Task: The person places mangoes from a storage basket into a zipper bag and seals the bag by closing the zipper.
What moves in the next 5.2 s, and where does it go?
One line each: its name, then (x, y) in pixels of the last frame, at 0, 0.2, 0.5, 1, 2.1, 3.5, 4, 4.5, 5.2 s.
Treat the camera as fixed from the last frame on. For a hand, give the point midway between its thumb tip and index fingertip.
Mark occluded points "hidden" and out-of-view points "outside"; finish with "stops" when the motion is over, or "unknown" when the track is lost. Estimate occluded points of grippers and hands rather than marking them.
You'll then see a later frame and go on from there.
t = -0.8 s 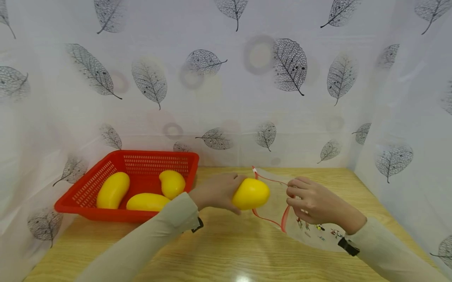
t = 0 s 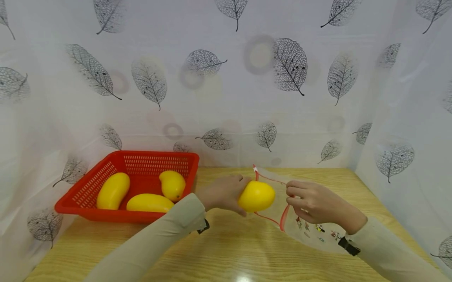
yellow mango: (255, 197) (256, 197) (259, 196) (264, 198) (267, 211) (273, 215) (281, 198) (284, 185) (306, 182)
clear zipper bag with red seal: (297, 211) (297, 212) (297, 213) (297, 214) (299, 218) (300, 218) (296, 204) (287, 175) (307, 148)
left hand: (250, 199) (251, 199) (253, 198) (258, 198) (269, 203) (254, 203) (257, 176) (265, 148) (279, 118)
right hand: (291, 206) (291, 206) (292, 206) (292, 205) (290, 204) (294, 202) (300, 194) (303, 179) (341, 135)

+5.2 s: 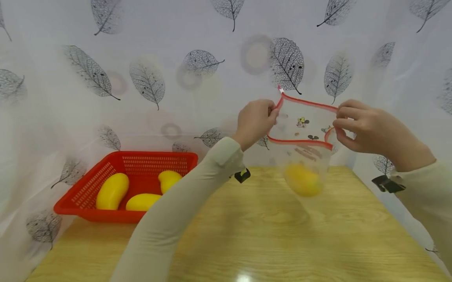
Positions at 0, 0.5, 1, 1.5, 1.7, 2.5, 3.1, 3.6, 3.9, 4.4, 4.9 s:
yellow mango: (303, 179) (306, 207) (299, 207) (300, 210) (298, 207) (298, 197) stops
clear zipper bag with red seal: (304, 146) (296, 191) (291, 203) (290, 204) (291, 201) (290, 199) (289, 198) (289, 197) (285, 197) stops
left hand: (276, 117) (255, 173) (235, 195) (244, 187) (245, 183) (243, 191) (243, 194) (242, 191) (244, 189) (244, 191) (242, 195)
right hand: (337, 132) (315, 176) (302, 195) (292, 206) (294, 201) (297, 192) (296, 193) (293, 199) (290, 214) (296, 226) (301, 213)

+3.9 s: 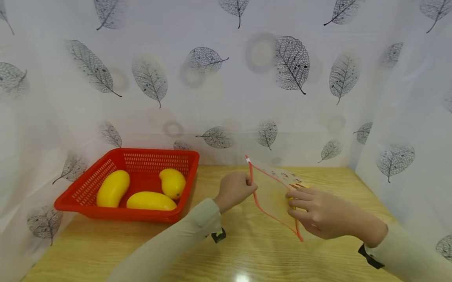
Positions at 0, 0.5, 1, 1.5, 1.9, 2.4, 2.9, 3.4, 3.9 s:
clear zipper bag with red seal: (288, 198) (288, 197) (290, 195) (288, 196) (288, 195) (290, 190) (289, 191) (289, 192) (290, 188)
left hand: (246, 189) (246, 191) (244, 195) (245, 196) (245, 196) (251, 193) (235, 182) (211, 169) (186, 156)
right hand: (293, 217) (299, 229) (304, 215) (301, 217) (302, 216) (305, 212) (301, 214) (301, 214) (305, 209)

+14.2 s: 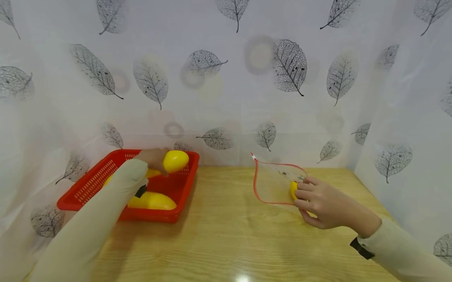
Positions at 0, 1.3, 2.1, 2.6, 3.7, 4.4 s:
yellow mango: (170, 164) (177, 164) (188, 165) (194, 167) (221, 175) (240, 178)
left hand: (169, 164) (178, 166) (188, 165) (193, 169) (216, 178) (235, 179)

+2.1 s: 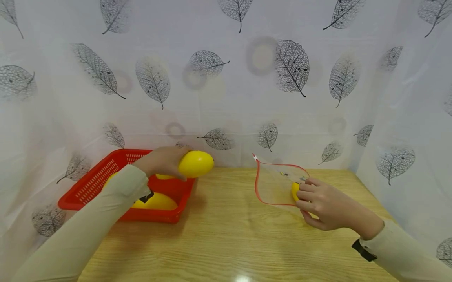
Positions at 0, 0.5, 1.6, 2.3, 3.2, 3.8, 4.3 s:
yellow mango: (189, 165) (195, 167) (222, 176) (242, 179) (262, 181) (267, 185) (269, 188)
left hand: (190, 166) (195, 169) (218, 178) (236, 180) (257, 182) (262, 186) (266, 189)

